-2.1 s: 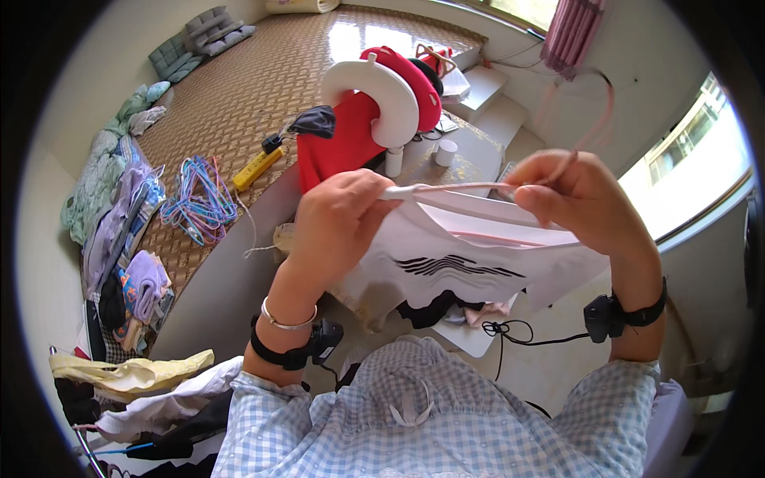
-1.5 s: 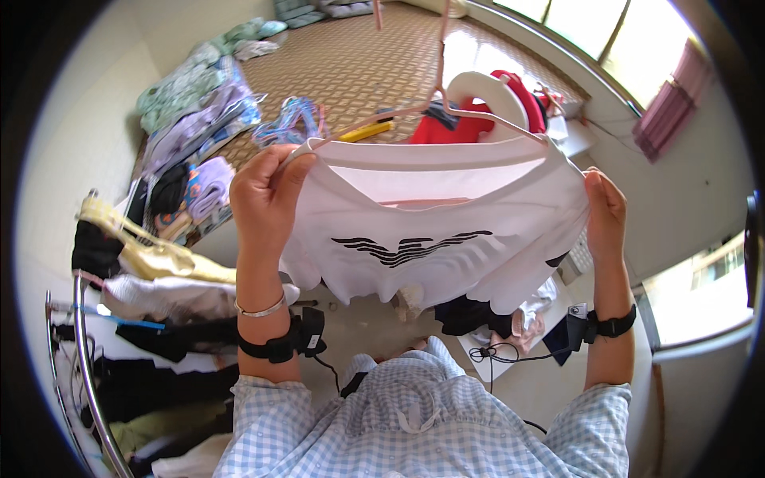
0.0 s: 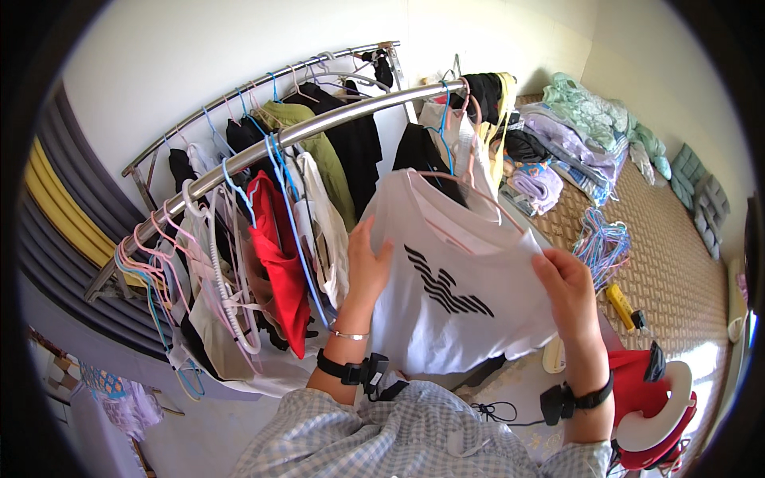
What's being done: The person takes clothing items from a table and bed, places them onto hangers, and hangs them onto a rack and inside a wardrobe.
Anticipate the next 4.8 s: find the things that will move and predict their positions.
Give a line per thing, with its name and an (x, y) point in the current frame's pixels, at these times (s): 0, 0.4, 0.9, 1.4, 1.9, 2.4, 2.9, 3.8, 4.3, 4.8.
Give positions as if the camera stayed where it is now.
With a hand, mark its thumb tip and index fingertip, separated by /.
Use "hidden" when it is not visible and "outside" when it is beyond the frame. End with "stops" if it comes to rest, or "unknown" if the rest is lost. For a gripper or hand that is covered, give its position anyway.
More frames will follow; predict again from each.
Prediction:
white T-shirt with black eagle logo: (452, 287) (422, 215) (433, 213) (471, 239) (471, 239) hidden hidden hidden hidden hidden
pink wire hanger: (466, 191) (432, 130) (438, 130) (438, 130) (438, 130) (438, 130) hidden hidden hidden hidden
thin light blue hanger: hidden hidden hidden hidden hidden (591, 228) (581, 206) (567, 206) (582, 206) (582, 206)
left hand: (388, 240)/(368, 218) (450, 236)/(428, 201) (466, 250)/(455, 219) (503, 321)/(499, 311) (559, 321)/(557, 315) (581, 262)/(574, 252) (558, 231)/(556, 238) (546, 236)/(546, 227) (580, 249)/(582, 239) (616, 288)/(609, 280)
right hand: (538, 258)/(528, 262) (466, 169)/(462, 176) (476, 242)/(476, 221) (589, 359)/(586, 353) (587, 386)/(583, 383) (596, 337)/(592, 337) (585, 299)/(582, 302) (617, 286)/(617, 286) (615, 283)/(616, 283) (602, 292)/(606, 289)

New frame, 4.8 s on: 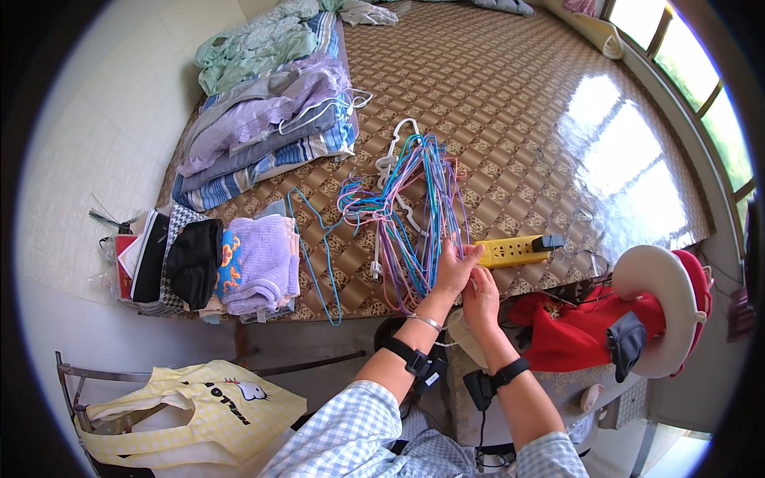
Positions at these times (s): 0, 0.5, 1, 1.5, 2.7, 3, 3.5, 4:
bright blue hanger: hidden hidden hidden hidden (413, 193) (413, 193) (427, 198) (438, 181)
bunch of lavender and pale blue hangers: (440, 209) (377, 169) (307, 241) (305, 252) (323, 242) (321, 247) (317, 240) (320, 237)
tangled pink and blue wire hangers: hidden hidden hidden hidden hidden (426, 202) (438, 195) (448, 168)
left hand: (479, 247)/(459, 232) (404, 241)/(403, 252) (323, 272)/(323, 279) (308, 279)/(311, 283) (330, 306)/(321, 292) (361, 295)/(343, 270) (339, 284)/(334, 272) (340, 284)/(338, 273)
right hand: (467, 280)/(467, 270) (463, 292)/(463, 283) (429, 294)/(431, 283) (430, 268)/(435, 266) (350, 280)/(351, 283) (401, 262)/(412, 239) (438, 243)/(446, 239) (448, 245)/(456, 237)

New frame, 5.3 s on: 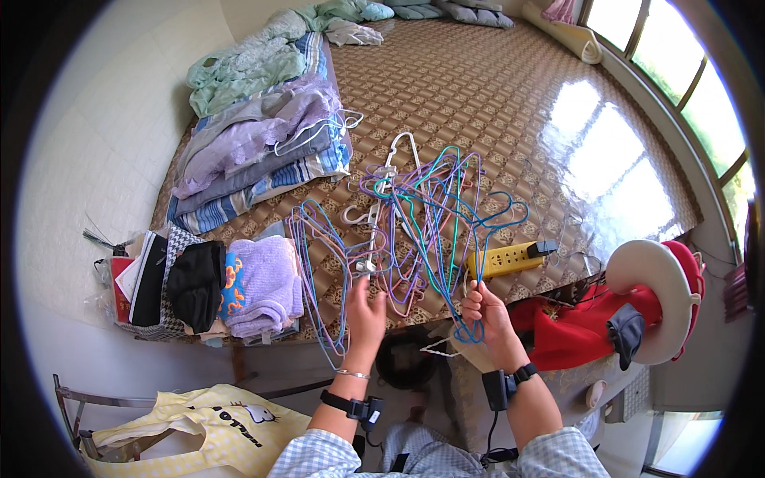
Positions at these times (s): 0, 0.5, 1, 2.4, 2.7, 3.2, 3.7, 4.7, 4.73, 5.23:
bright blue hanger: (466, 251) (446, 259) (443, 249) (325, 271) (319, 274) (330, 256) (325, 246) outside outside outside
green wire hanger: (433, 215) (433, 215) (433, 215) (433, 215) (433, 215) (401, 231) (408, 244) (426, 263) stops
tangled pink and blue wire hangers: (466, 227) (464, 231) (468, 233) (490, 229) (485, 229) (485, 229) (485, 229) hidden hidden hidden
left hand: (382, 294)/(367, 279) (424, 280)/(419, 282) (417, 278)/(410, 269) (318, 317)/(330, 316) (316, 317)/(327, 315) (319, 305)/(334, 303) (363, 322)/(369, 317) outside/(521, 477) outside (533, 475)/(529, 472)
right hand: (483, 282)/(475, 285) (459, 295)/(452, 294) (452, 290)/(448, 285) (492, 258)/(489, 256) (477, 264)/(489, 247) (420, 303)/(420, 294) (421, 313)/(426, 289) outside outside outside

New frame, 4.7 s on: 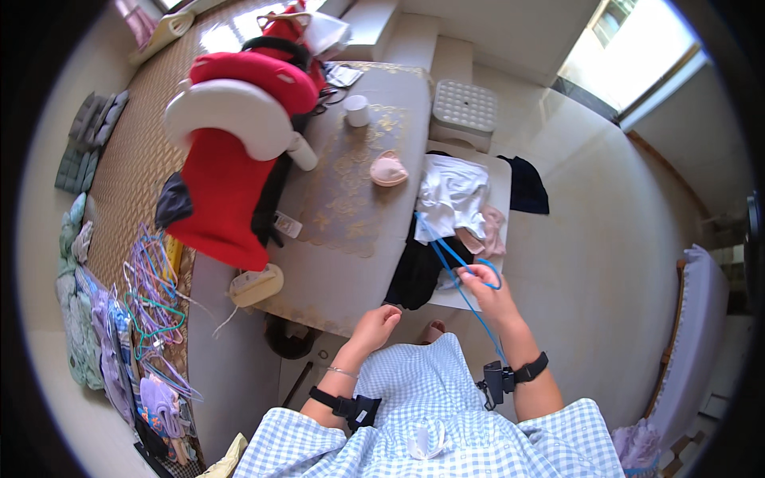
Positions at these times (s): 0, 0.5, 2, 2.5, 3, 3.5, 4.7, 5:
plain white T-shirt: (452, 195) (452, 195) (560, 273) (586, 315) (562, 299) (590, 263) (627, 346) (646, 328)
bright blue hanger: (460, 277) (506, 290) (601, 260) (615, 288) (639, 319) (621, 332) (654, 333) (663, 328)
left hand: (398, 315)/(398, 313) (439, 282)/(436, 283) (532, 279)/(535, 267) (575, 318)/(580, 310) (605, 268)/(586, 274) (609, 288)/(617, 287) (601, 327)/(605, 321) (636, 324)/(641, 305)
right hand: (466, 273)/(461, 271) (512, 288)/(507, 289) (590, 279)/(592, 278) (611, 310)/(613, 309) (647, 320)/(639, 324) (628, 317)/(618, 324) (684, 320)/(678, 327) (672, 315)/(667, 322)

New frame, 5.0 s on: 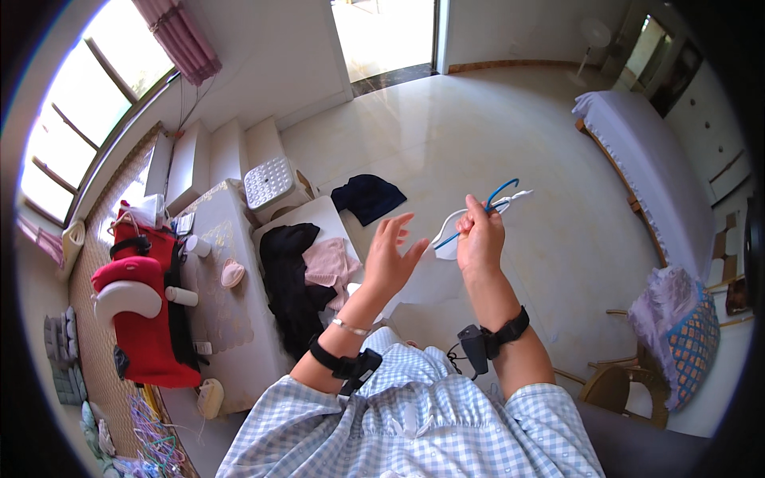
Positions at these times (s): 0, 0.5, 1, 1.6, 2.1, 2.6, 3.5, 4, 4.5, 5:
plain white T-shirt: (452, 237) (475, 193) (539, 136) (583, 85) (582, 51) (595, 28) (605, 36) (621, 47) (630, 52) (643, 69)
bright blue hanger: (476, 217) (487, 138) (537, 84) (592, 77) (603, 32) (614, 10) (630, 24) (649, 39) (656, 48) (656, 63)
left hand: (426, 246)/(416, 225) (419, 160)/(414, 157) (485, 80)/(477, 86) (560, 48)/(556, 50) (534, 30)/(538, 38) (570, 35)/(567, 38) (556, 39)/(558, 41) (589, 52)/(590, 58) (594, 57)/(595, 62) (599, 62)/(599, 65)
right hand: (469, 197)/(479, 206) (574, 165)/(580, 165) (611, 150)/(611, 151) (607, 83)/(607, 87) (611, 34)/(610, 38) (620, 9)/(621, 14) (635, 25)/(638, 28) (653, 42)/(654, 45) (657, 51)/(659, 53) (654, 57)/(656, 60)

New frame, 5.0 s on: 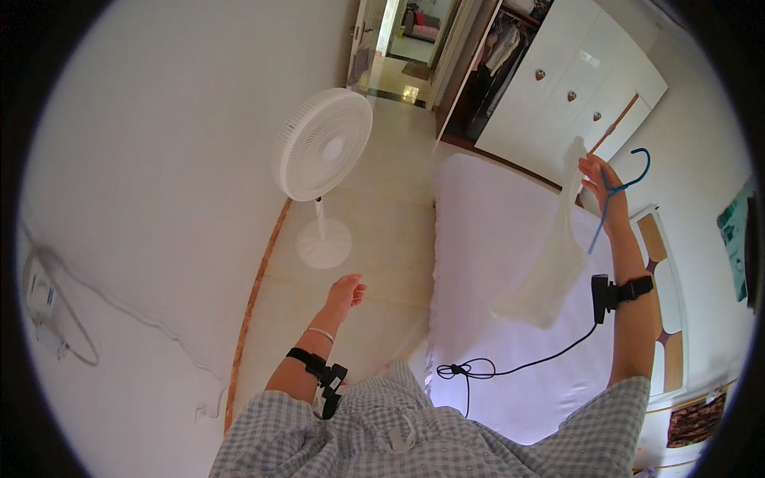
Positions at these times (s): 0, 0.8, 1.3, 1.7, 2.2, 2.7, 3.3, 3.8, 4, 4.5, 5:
plain white T-shirt: (552, 257) (559, 214) (561, 184) (510, 113) (520, 95) (517, 85) (513, 51) (503, 42) (497, 37) stops
bright blue hanger: (607, 201) (604, 198) (587, 160) (529, 93) (524, 75) (524, 67) (526, 27) (515, 17) (508, 11) stops
left hand: (356, 275)/(360, 276) (500, 187)/(496, 174) (536, 153)/(530, 153) (490, 96)/(484, 98) (497, 87)/(494, 89) (504, 80)/(506, 74) (487, 77)/(483, 69) (492, 64)/(485, 56) (487, 60)/(479, 53) (480, 56)/(470, 50) (476, 64)/(468, 59)
right hand: (598, 162)/(590, 156) (570, 182)/(556, 171) (565, 177)/(553, 170) (542, 151)/(538, 153) (545, 120)/(543, 121) (541, 100)/(540, 102) (529, 49)/(525, 49) (509, 28)/(508, 29) (502, 21)/(502, 23) (496, 22)/(494, 24) (501, 34)/(505, 30)

